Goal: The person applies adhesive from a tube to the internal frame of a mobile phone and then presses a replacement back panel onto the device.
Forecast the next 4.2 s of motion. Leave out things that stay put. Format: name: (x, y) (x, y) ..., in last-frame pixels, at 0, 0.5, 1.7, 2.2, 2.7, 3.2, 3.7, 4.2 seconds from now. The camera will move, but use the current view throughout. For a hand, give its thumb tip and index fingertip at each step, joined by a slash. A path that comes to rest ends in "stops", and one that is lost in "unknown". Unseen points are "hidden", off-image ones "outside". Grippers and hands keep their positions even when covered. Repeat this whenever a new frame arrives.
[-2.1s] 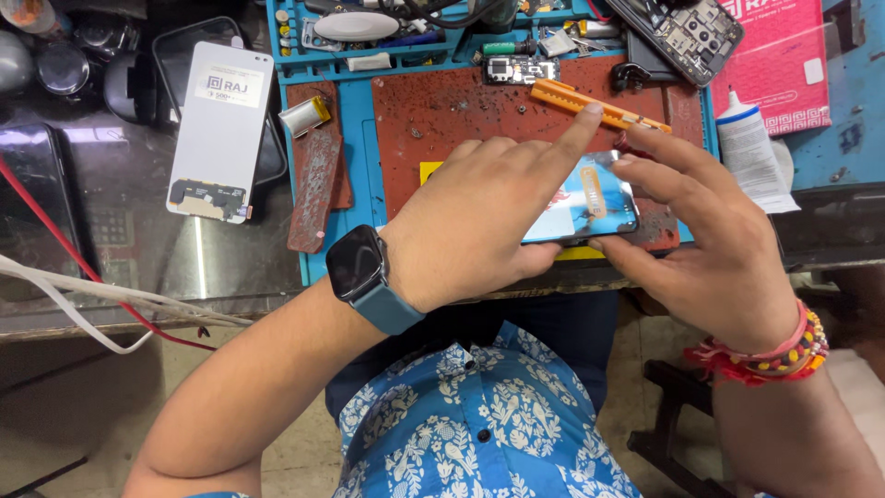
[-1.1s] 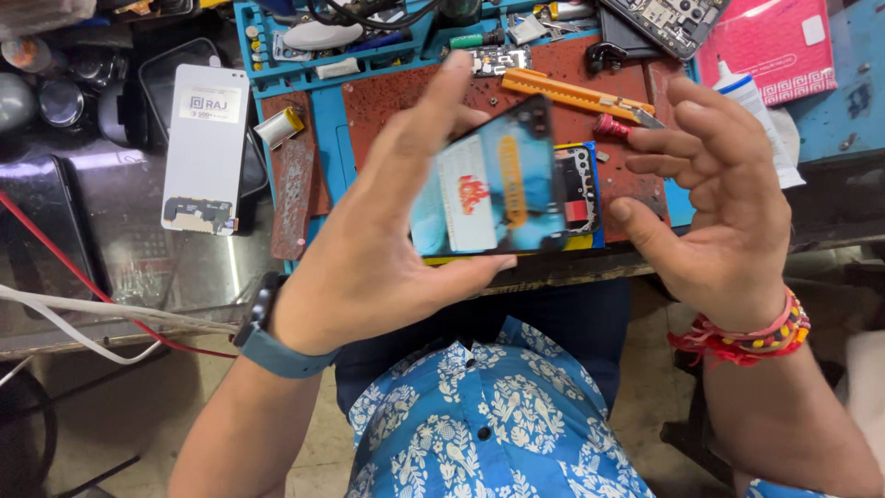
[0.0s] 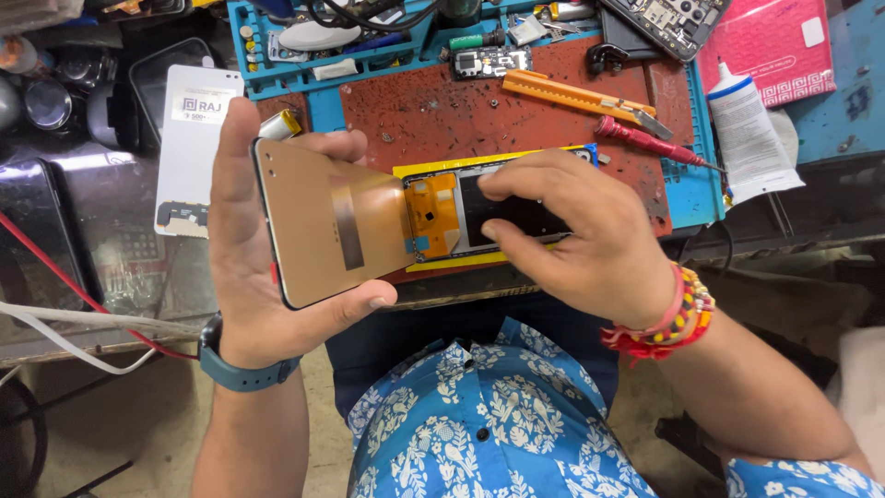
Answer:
phone display panel with copper-coloured back: (336, 224) (338, 224) (332, 242) (324, 242) (331, 242) (455, 195) (541, 171) (541, 176)
left hand: (396, 293)/(246, 119) (392, 295)/(243, 119) (392, 291)/(244, 121) (387, 289)/(233, 128) (399, 286)/(242, 118) (491, 276)/(381, 44) (565, 229)/(574, 38) (564, 224)/(570, 55)
right hand: (495, 227)/(495, 186) (468, 231)/(457, 197) (757, 373)/(729, 395) (783, 399)/(754, 431) (808, 401)/(770, 440) (722, 294)/(667, 307) (692, 201)/(677, 209) (641, 188)/(656, 166)

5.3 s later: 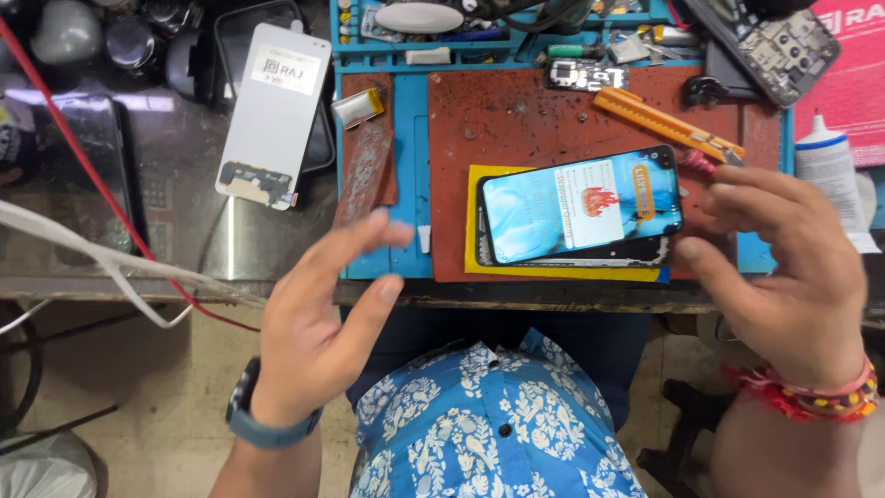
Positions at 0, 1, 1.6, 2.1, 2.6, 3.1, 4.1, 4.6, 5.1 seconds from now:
white and blue adhesive tube: (831, 187) outside (606, 409) (656, 360) (637, 268) outside (870, 287) outside outside
left hand: (393, 284)/(381, 218) (499, 413)/(490, 381) (567, 447)/(581, 364) (547, 416)/(541, 322) (474, 279)/(457, 230) (473, 274)/(461, 232) (614, 350)/(644, 316) (779, 300)/outside (809, 274)/outside
right hand: (701, 244)/(735, 197) outside (681, 409)/(587, 348) (703, 383)/(692, 336) (667, 270)/(696, 208) outside outside outside outside

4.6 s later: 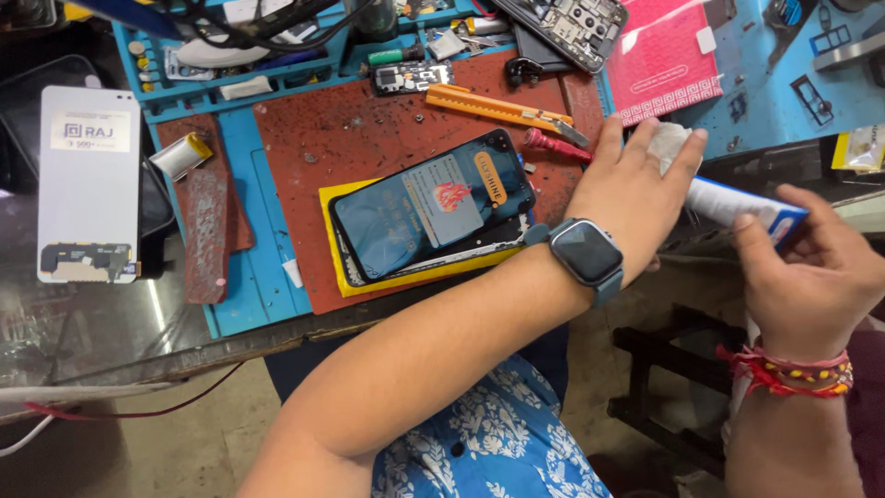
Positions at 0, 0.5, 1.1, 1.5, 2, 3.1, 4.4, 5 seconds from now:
white and blue adhesive tube: (740, 210) (807, 217) (621, 304) (519, 365) (583, 316) (484, 269) (508, 261) (524, 259)
left hand: (652, 244)/(701, 126) (665, 215)/(706, 126) (508, 364)/(498, 305) (470, 430)/(465, 406) (321, 368)/(321, 354) (316, 316)/(303, 306) (316, 314)/(303, 302) (316, 310)/(304, 299)
right hand: (746, 218)/(778, 194) (854, 244)/(820, 231) (659, 290)/(619, 261) (566, 345)/(541, 311) (604, 335)/(624, 293) (498, 265)/(509, 201) (519, 255)/(537, 194) (535, 252)/(555, 197)

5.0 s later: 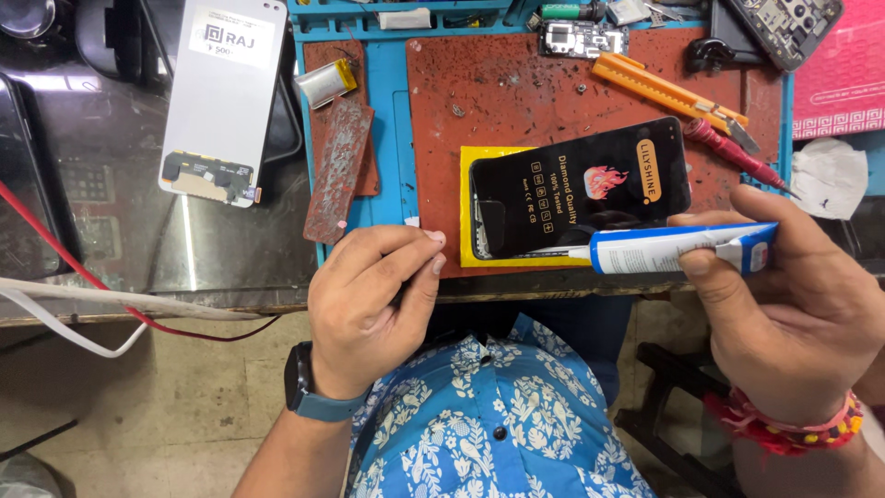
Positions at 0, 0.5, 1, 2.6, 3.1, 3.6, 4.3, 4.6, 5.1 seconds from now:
white and blue adhesive tube: (678, 250) (696, 251) (708, 250) (765, 253) (777, 256) (793, 255) (803, 252) (805, 247) (806, 234)
right hand: (697, 246)/(742, 191) (714, 251)/(755, 201) (723, 254)/(769, 205) (784, 260)/(828, 221) (798, 260)/(851, 212) (818, 259)/(854, 210) (825, 255)/(835, 220) (828, 248)/(823, 218) (831, 239)/(825, 222)

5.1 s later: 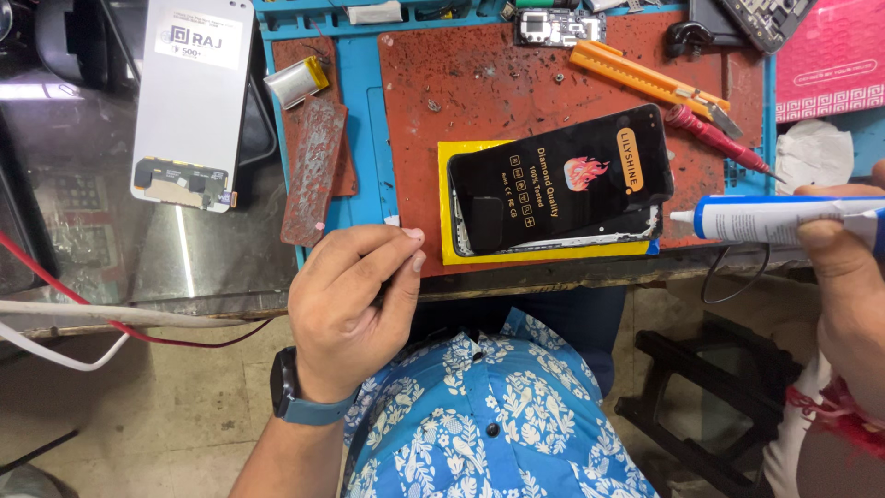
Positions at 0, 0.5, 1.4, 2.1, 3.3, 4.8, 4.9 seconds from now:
white and blue adhesive tube: (791, 220) (791, 215) (575, 220) (545, 220) (549, 251) (830, 210) (833, 218)
left hand: (416, 250)/(413, 237) (415, 251)/(414, 236) (408, 269)/(400, 252) (405, 269)/(400, 250) (407, 266)/(399, 249) (595, 236)/(623, 125) (644, 222)/(685, 109)
right hand: (816, 224)/(810, 207) (818, 222)/(802, 202) (596, 219)/(634, 158) (564, 218)/(591, 157) (562, 245)/(598, 195) (868, 223)/(850, 205) (874, 234)/(854, 219)

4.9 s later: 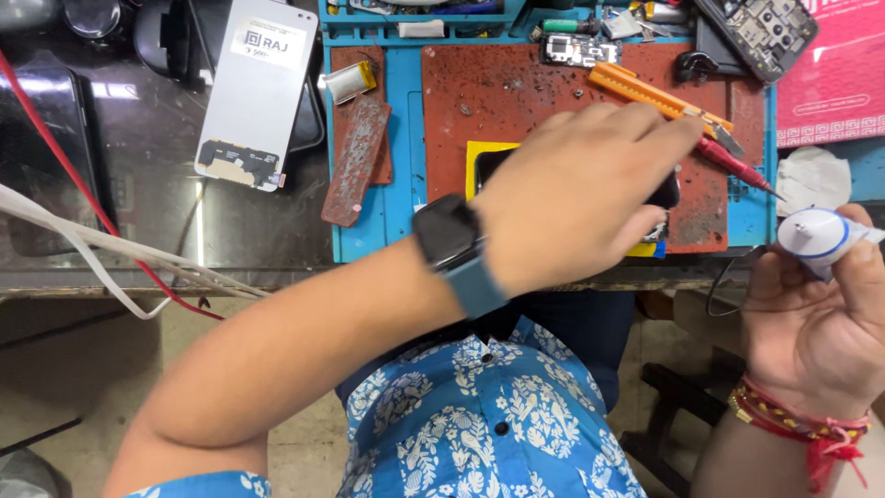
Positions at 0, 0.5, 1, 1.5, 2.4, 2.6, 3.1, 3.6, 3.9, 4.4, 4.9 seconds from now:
white and blue adhesive tube: (824, 237) (816, 258) (640, 309) (580, 292) (598, 288) (602, 289) (614, 287) (626, 285) (633, 284) (642, 283) (691, 298)
left hand: (655, 216)/(693, 117) (688, 170)/(714, 119) (711, 171)/(727, 122) (698, 187)/(719, 136) (688, 186)/(721, 131) (690, 184)/(723, 129) (693, 182)/(724, 133) (700, 183)/(724, 137) (699, 180)/(722, 134) (713, 171)/(719, 141) (704, 179)/(719, 146)
right hand: (861, 252)/(843, 238) (854, 277)/(848, 255) (660, 320)/(715, 303) (582, 293)/(627, 276) (599, 281)/(641, 262) (602, 284)/(644, 265) (611, 280)/(653, 267) (623, 279)/(663, 267) (633, 281)/(668, 269) (642, 280)/(677, 271) (705, 307)/(752, 298)

